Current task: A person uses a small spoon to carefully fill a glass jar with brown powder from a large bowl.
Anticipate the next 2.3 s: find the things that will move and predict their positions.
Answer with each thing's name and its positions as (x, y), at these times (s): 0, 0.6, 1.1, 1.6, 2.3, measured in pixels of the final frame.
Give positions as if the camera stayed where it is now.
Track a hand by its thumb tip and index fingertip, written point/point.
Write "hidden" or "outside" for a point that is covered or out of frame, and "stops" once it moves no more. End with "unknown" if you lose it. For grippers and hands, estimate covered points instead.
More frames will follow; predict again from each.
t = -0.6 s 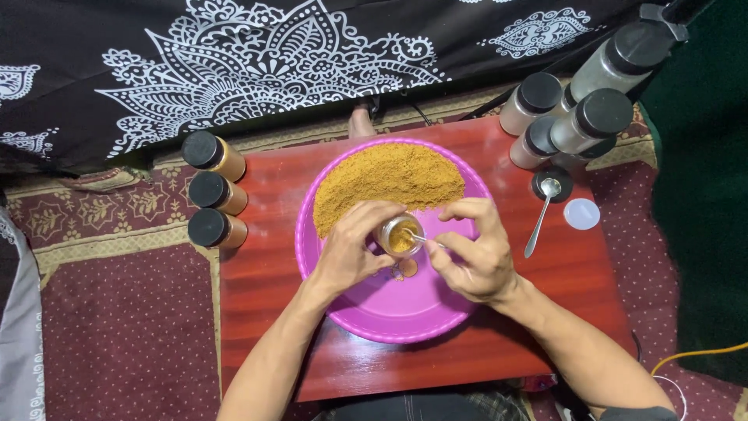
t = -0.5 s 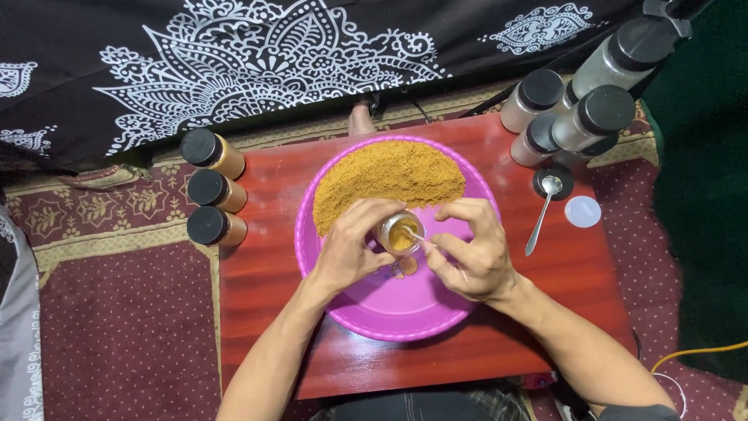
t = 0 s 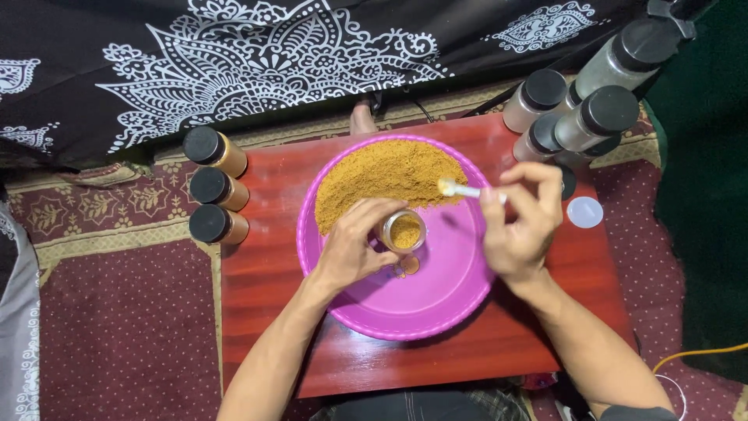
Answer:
small white plastic spoon: (465, 191) (460, 174) (467, 173) (452, 218) (426, 237)
right hand: (488, 187)/(490, 204) (474, 173)/(479, 182) (481, 171)/(478, 183) (475, 207)/(472, 225) (434, 242)/(447, 251)

